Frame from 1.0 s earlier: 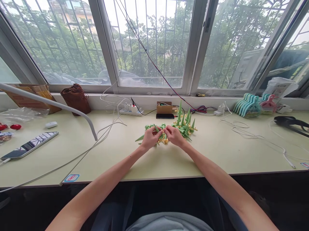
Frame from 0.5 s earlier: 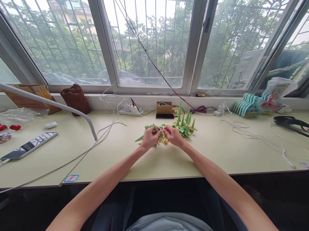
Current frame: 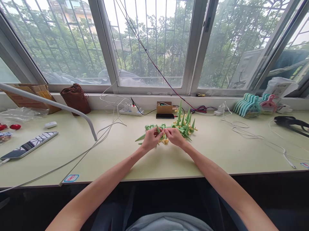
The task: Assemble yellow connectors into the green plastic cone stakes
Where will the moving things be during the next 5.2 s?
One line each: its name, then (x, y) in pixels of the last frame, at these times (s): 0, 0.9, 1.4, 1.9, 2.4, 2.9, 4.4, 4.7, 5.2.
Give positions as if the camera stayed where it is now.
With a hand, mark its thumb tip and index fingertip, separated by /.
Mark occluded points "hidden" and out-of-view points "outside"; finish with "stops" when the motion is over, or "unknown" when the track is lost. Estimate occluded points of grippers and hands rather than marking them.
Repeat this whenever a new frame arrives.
left hand: (164, 132)/(163, 134) (164, 132)/(161, 133) (163, 131)/(161, 133) (163, 132)/(161, 133) (165, 133)/(162, 134) (164, 134)/(162, 136) (165, 135)/(164, 134) (165, 136)/(164, 139) (157, 124)/(159, 122)
right hand: (164, 129)/(170, 136) (164, 130)/(169, 135) (164, 131)/(167, 135) (164, 131)/(167, 135) (164, 130)/(170, 136) (165, 130)/(170, 136) (171, 126)/(175, 130) (170, 130)/(173, 131) (169, 130)/(173, 132)

